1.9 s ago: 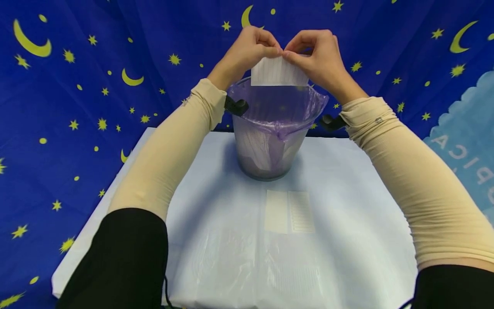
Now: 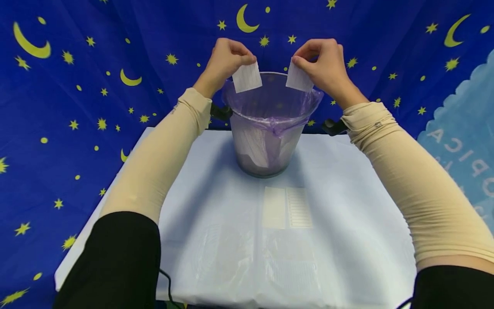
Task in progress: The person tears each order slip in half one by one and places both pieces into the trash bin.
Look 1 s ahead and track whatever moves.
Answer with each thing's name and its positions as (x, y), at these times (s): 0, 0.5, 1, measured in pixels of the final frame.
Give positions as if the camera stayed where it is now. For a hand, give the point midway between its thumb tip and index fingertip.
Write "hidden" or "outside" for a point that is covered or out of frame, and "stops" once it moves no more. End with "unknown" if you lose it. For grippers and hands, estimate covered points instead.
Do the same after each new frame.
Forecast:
left hand: (253, 58) (248, 71) (214, 74)
right hand: (293, 56) (302, 60) (331, 75)

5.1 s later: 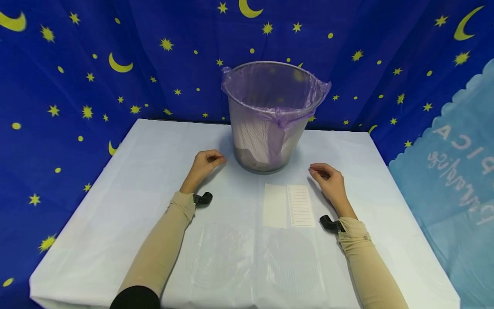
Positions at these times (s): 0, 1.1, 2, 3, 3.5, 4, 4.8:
plain white order slip: (275, 205) (275, 205) (275, 205) (273, 198) (272, 181) (271, 180) (272, 191)
left hand: (224, 160) (225, 161) (240, 171) (241, 172) (252, 181) (252, 176) (258, 177)
right hand: (310, 168) (304, 170) (281, 186) (281, 187) (286, 179) (284, 184) (277, 185)

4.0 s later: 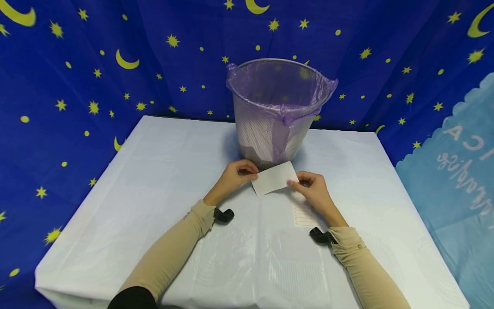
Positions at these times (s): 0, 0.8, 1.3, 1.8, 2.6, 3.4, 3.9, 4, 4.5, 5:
plain white order slip: (275, 179) (275, 190) (276, 201) (276, 203) (276, 198) (282, 179) (284, 161) (285, 157) (290, 126) (294, 108)
left hand: (256, 174) (262, 176) (274, 188) (274, 190) (275, 186) (282, 166) (285, 148) (285, 143) (291, 107) (295, 86)
right hand: (288, 183) (280, 184) (277, 189) (276, 190) (277, 188) (284, 167) (288, 149) (288, 145) (293, 108) (299, 88)

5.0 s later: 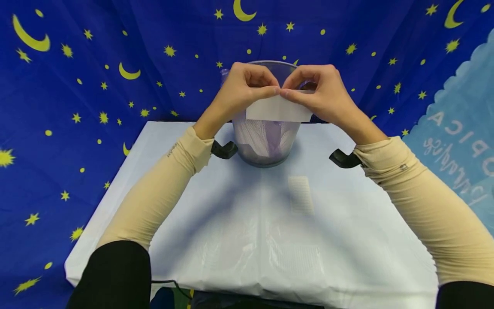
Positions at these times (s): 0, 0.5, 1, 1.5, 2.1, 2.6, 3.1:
plain white order slip: (279, 108) (280, 81) (279, 64) (275, 48) (275, 44) (280, 47) (288, 38)
left hand: (277, 90) (278, 59) (277, 40) (275, 24) (273, 23) (274, 33) (271, 49)
right hand: (281, 91) (282, 60) (280, 41) (278, 25) (276, 22) (280, 22) (277, 12)

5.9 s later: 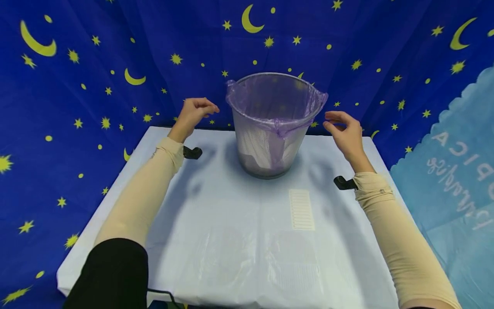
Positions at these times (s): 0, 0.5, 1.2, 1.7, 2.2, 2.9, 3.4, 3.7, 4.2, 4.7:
left hand: (215, 107) (222, 130) (227, 155) (227, 161) (231, 165) (257, 185) stops
right hand: (323, 116) (312, 147) (308, 164) (307, 168) (304, 169) (298, 174) (293, 187) (293, 193) stops

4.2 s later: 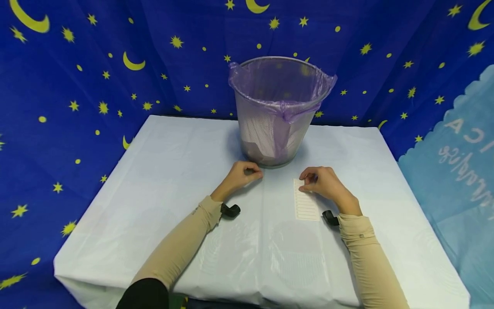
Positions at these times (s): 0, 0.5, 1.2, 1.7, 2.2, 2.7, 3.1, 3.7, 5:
white lined order slip: (306, 199) (306, 199) (282, 190) (273, 187) (267, 182) (268, 183) (272, 190) (273, 194) (274, 195)
left hand: (260, 175) (261, 175) (262, 176) (268, 183) (264, 174) (265, 174) (271, 181) stops
right hand: (298, 185) (298, 183) (285, 174) (282, 170) (277, 179) (278, 180) (274, 181) stops

